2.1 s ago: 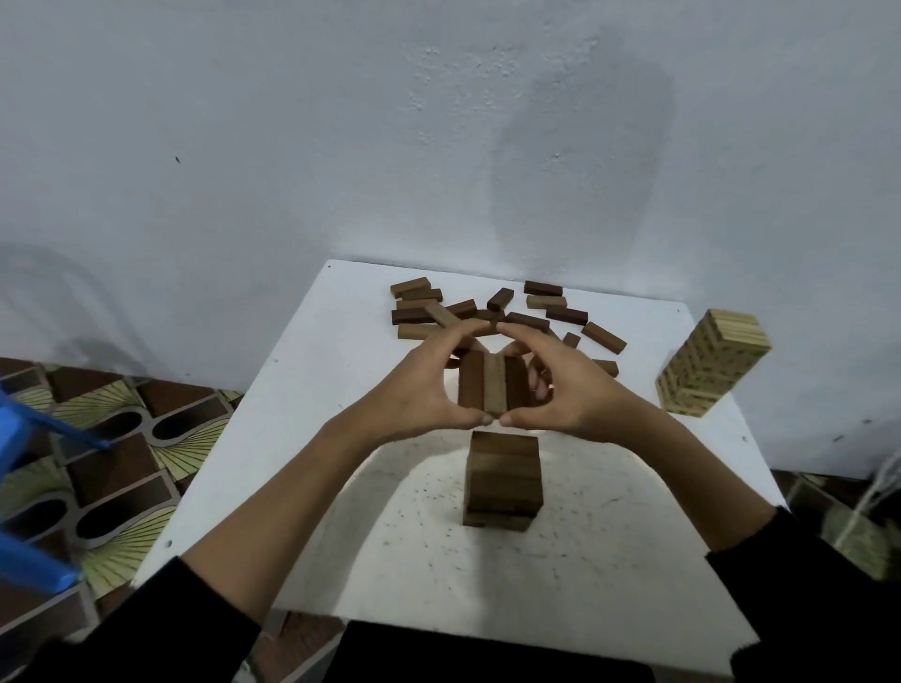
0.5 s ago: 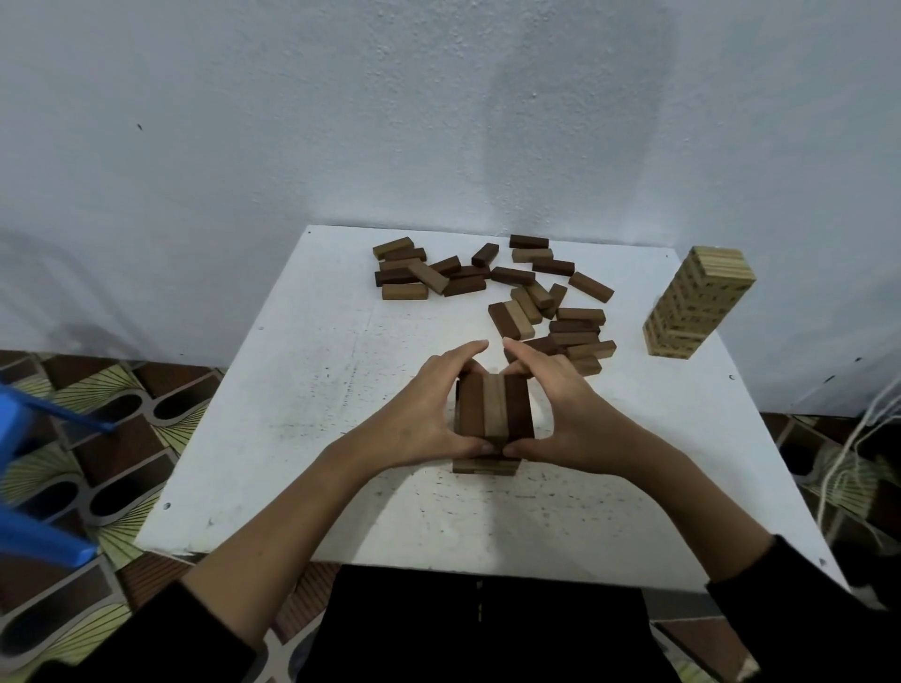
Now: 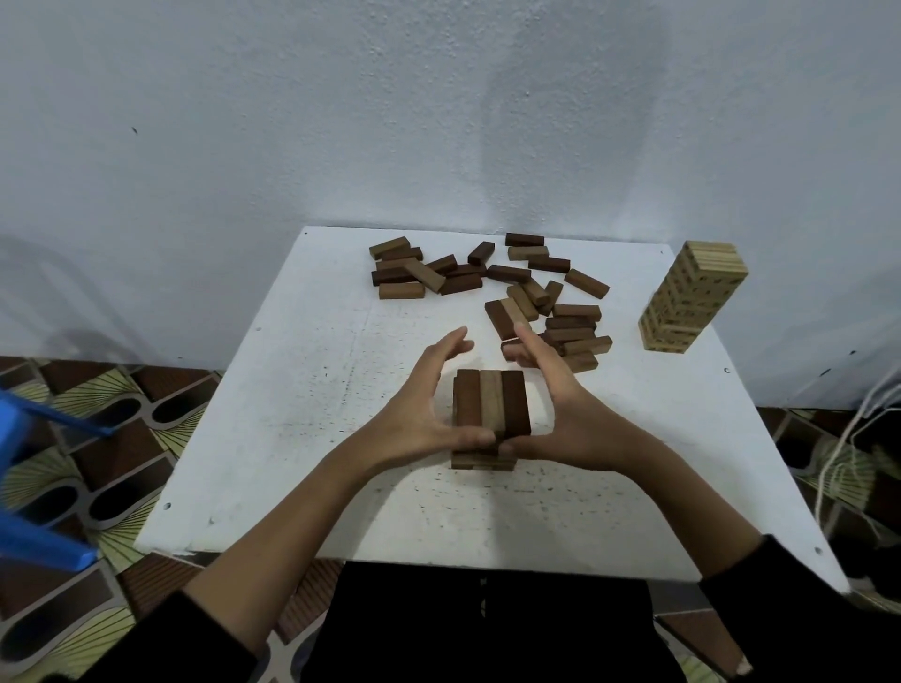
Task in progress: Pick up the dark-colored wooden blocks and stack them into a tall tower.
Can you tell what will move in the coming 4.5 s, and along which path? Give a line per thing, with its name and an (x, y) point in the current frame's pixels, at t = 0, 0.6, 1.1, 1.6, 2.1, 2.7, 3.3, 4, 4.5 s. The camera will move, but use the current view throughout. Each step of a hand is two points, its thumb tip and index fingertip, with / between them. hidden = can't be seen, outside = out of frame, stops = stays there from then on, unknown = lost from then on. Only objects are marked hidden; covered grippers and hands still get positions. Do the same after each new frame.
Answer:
medium-brown wooden block: (401, 290) (401, 290) (401, 290) (401, 290) (401, 290) (401, 290) (401, 290) (411, 300) (437, 313)
dark brown wooden block: (500, 320) (500, 320) (500, 320) (500, 320) (500, 320) (500, 320) (500, 320) (455, 323) (445, 325)
tan wooden block: (515, 314) (515, 314) (515, 314) (515, 314) (515, 314) (515, 314) (512, 311) (471, 331) (457, 336)
left hand: (512, 428)/(474, 327) (436, 377)/(457, 361) (445, 381)/(470, 367) (489, 448)/(460, 333) (493, 442)/(466, 326) (477, 380)/(445, 315) (404, 321)/(403, 297) (396, 298)/(397, 297) (463, 353)/(437, 318)
right hand: (485, 444)/(508, 322) (538, 376)/(511, 354) (530, 380)/(502, 357) (493, 449)/(505, 342) (490, 444)/(498, 335) (500, 383)/(519, 309) (510, 324)/(502, 316) (481, 322)/(461, 318) (459, 341)/(454, 304)

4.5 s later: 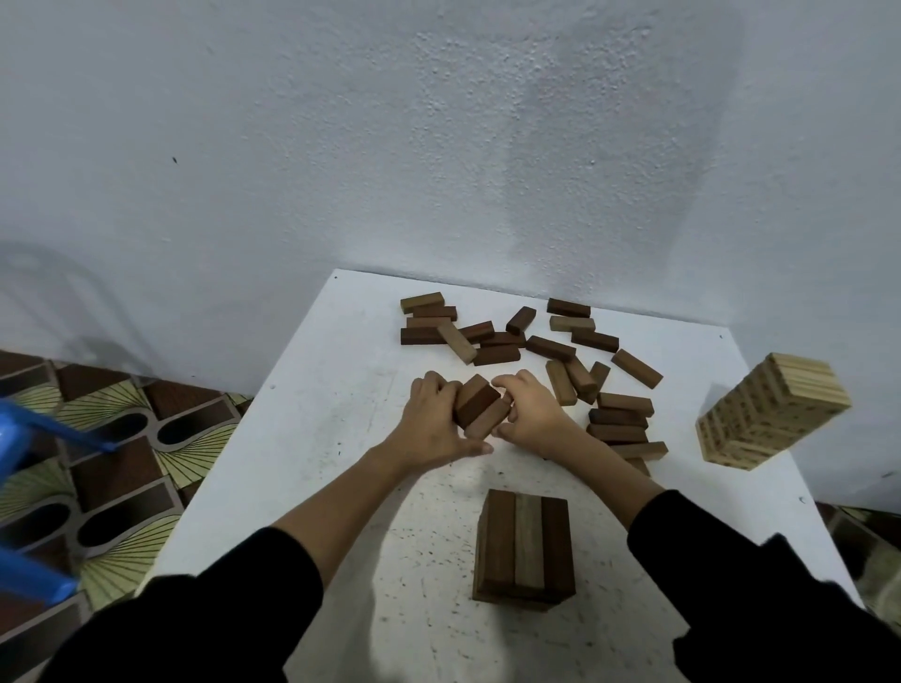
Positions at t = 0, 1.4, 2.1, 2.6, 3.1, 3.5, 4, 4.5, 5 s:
medium-brown wooden block: (469, 391) (477, 401) (476, 401) (477, 401) (475, 400) (508, 400) (535, 499) stops
dark brown wooden block: (477, 406) (476, 416) (476, 416) (477, 415) (476, 414) (508, 417) (533, 518) stops
tan wooden block: (489, 418) (476, 433) (476, 433) (478, 434) (477, 431) (508, 438) (533, 545) stops
left hand: (495, 443)/(468, 394) (468, 447)/(456, 378) (470, 446)/(457, 377) (468, 446)/(455, 375) (469, 446)/(457, 369) (493, 454)/(477, 346) (517, 571)/(508, 434) (529, 602)/(511, 440) (529, 584)/(512, 440)
right hand: (491, 426)/(488, 381) (493, 442)/(491, 375) (492, 444)/(491, 373) (492, 445)/(491, 374) (494, 441)/(486, 372) (529, 456)/(524, 368) (550, 568)/(550, 454) (532, 594)/(546, 450) (532, 587)/(537, 456)

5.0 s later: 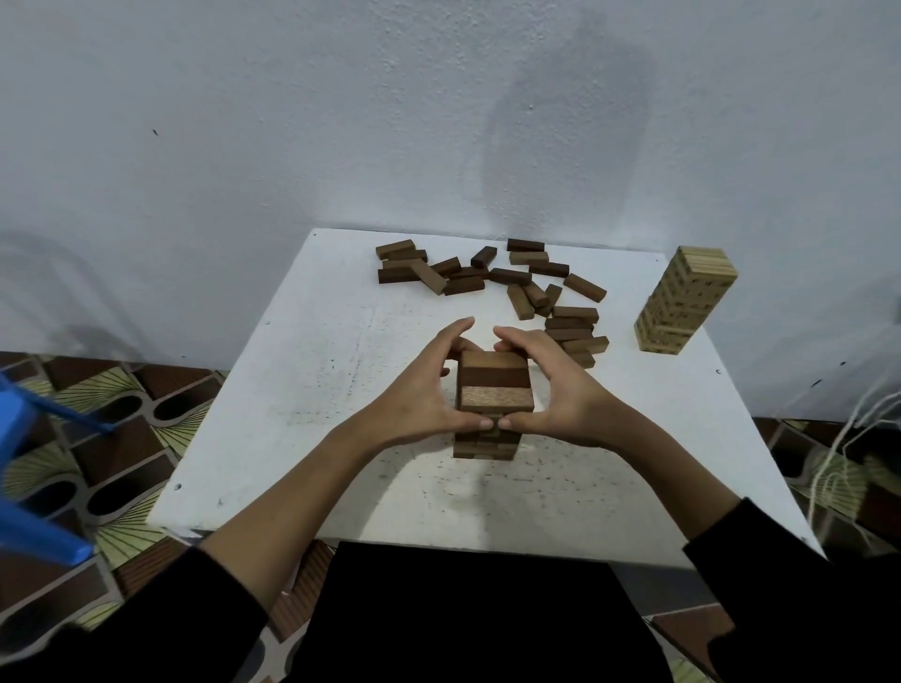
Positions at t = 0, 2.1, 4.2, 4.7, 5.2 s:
left hand: (493, 423)/(473, 322) (445, 363)/(487, 357) (454, 359)/(479, 357) unknown
right hand: (494, 423)/(493, 328) (543, 365)/(505, 353) (545, 356)/(504, 344) unknown

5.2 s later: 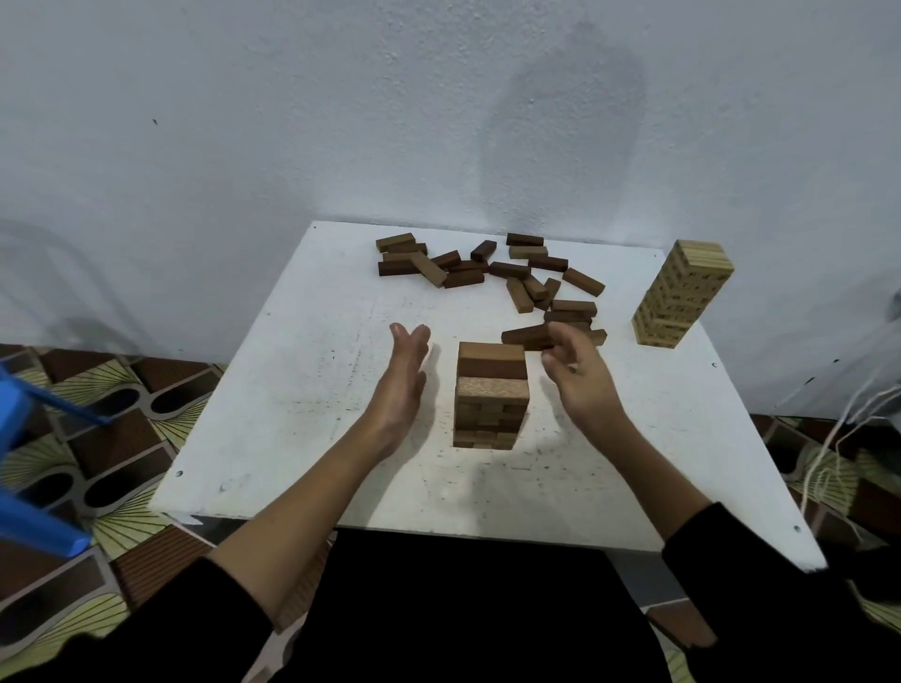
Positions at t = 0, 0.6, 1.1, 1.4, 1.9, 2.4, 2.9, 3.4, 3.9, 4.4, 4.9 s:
dark brown wooden block: (525, 334) (500, 324) (485, 320) (471, 316) (479, 330) (451, 331) (458, 334) (458, 338) (461, 295) (471, 338) (474, 361)
dark brown wooden block: (539, 344) (539, 344) (516, 327) (497, 327) (493, 331) (467, 331) (473, 336) (474, 339) (479, 297) (494, 339) (498, 362)
medium-brown wooden block: (569, 354) (569, 354) (569, 354) (569, 354) (536, 349) (492, 337) (489, 336) (490, 338) (497, 297) (518, 338) (523, 362)
left hand: (407, 324)/(428, 322) (456, 320)/(461, 313) (473, 331)/(480, 324) (481, 333)/(461, 329) (496, 349)/(503, 323) (462, 358)/(471, 310) (472, 359)/(469, 302) (473, 361)/(468, 305) (478, 325)/(472, 248) (490, 373)/(483, 271) (496, 400)/(484, 292)
right hand: (544, 352)/(549, 320) (520, 325)/(505, 309) (513, 333)/(512, 320) (519, 313)/(510, 308) (527, 347)/(530, 338) (487, 336)/(491, 300) (475, 360)/(482, 296) (473, 362)/(479, 300) (479, 326)/(490, 249) (496, 370)/(500, 273) (497, 403)/(509, 295)

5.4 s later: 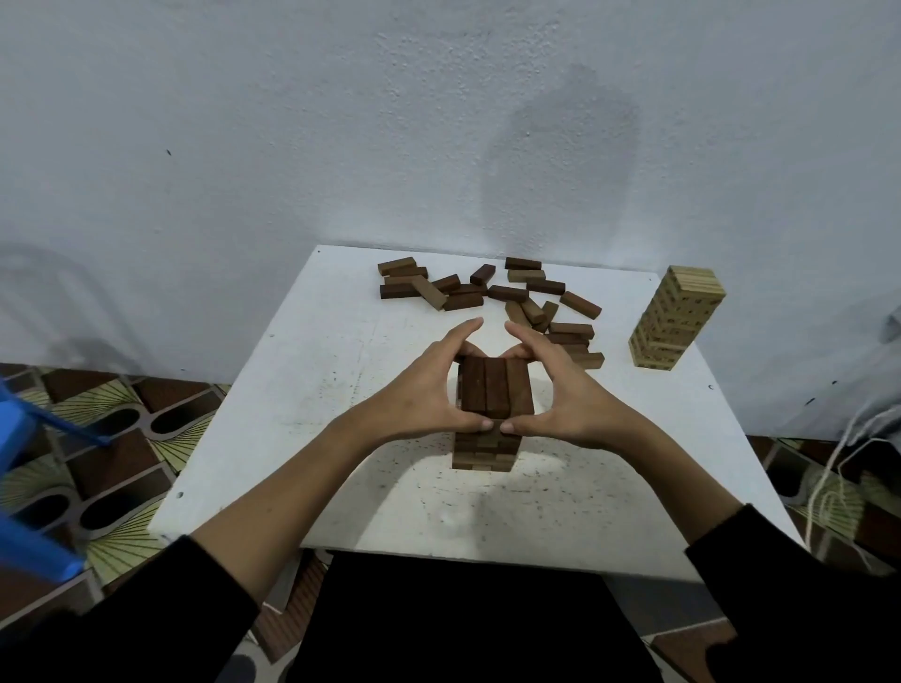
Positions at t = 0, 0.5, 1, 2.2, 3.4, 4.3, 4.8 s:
brown wooden block: (587, 360) (587, 360) (587, 360) (587, 360) (587, 360) (533, 363) (477, 339)
tan-brown wooden block: (572, 349) (572, 349) (572, 349) (572, 349) (572, 349) (527, 351) (489, 327)
left hand: (495, 424)/(481, 320) (504, 425)/(480, 319) (434, 345)/(458, 354) (497, 422)/(452, 332) (498, 425)/(464, 321) (436, 358)/(443, 350) (464, 344)/(464, 316)
right hand: (494, 424)/(505, 322) (493, 430)/(506, 323) (549, 355)/(511, 345) (502, 421)/(517, 338) (489, 426)/(505, 331) (547, 366)/(533, 348) (496, 334)/(504, 332)

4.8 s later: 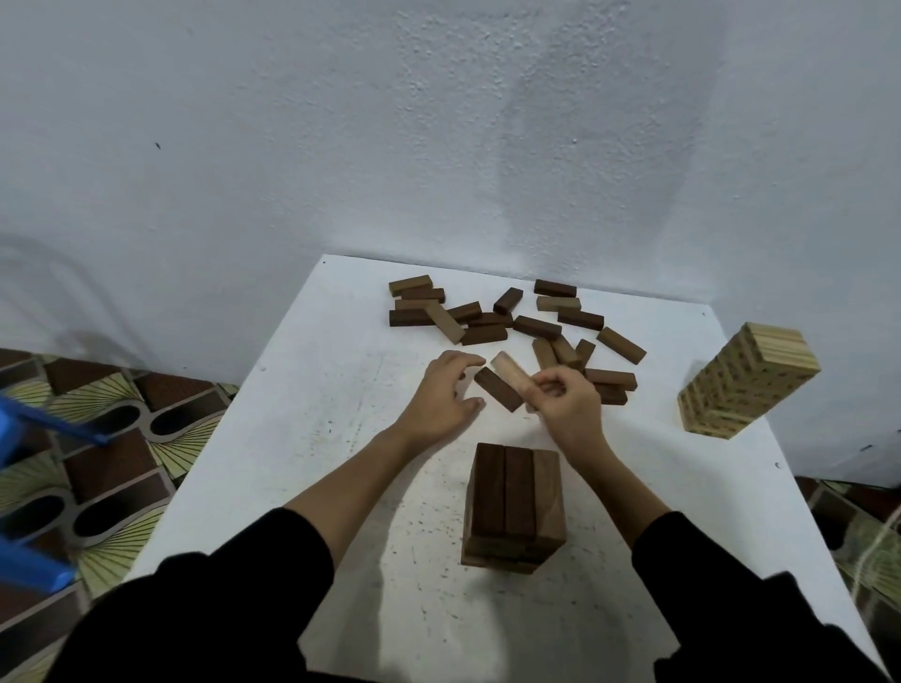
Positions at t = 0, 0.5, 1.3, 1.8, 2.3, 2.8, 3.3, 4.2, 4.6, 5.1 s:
brown wooden block: (498, 389) (501, 394) (487, 402) (483, 401) (487, 419) (487, 419) (487, 419) (487, 418) (487, 418) (501, 382)
tan-brown wooden block: (514, 376) (522, 397) (505, 400) (498, 396) (487, 402) (488, 402) (487, 402) (488, 402) (488, 401) (501, 364)
medium-brown wooden block: (565, 349) (567, 354) (527, 390) (512, 389) (485, 388) (487, 387) (487, 388) (487, 387) (488, 388) (501, 344)
left hand: (483, 395)/(484, 359) (521, 427)/(526, 380) (505, 420)/(505, 388) (478, 410)/(487, 347) (488, 435)/(476, 352) (480, 430)/(469, 353) (481, 432)/(468, 352) (480, 431)/(468, 353) (481, 433)/(467, 352) (485, 395)/(468, 295)
right hand: (521, 384)/(530, 382) (577, 373)/(577, 351) (534, 415)/(531, 397) (483, 424)/(515, 365) (498, 430)/(519, 356) (495, 430)/(522, 361) (495, 434)/(520, 361) (496, 433)/(520, 361) (497, 432)/(519, 360) (514, 401)/(533, 309)

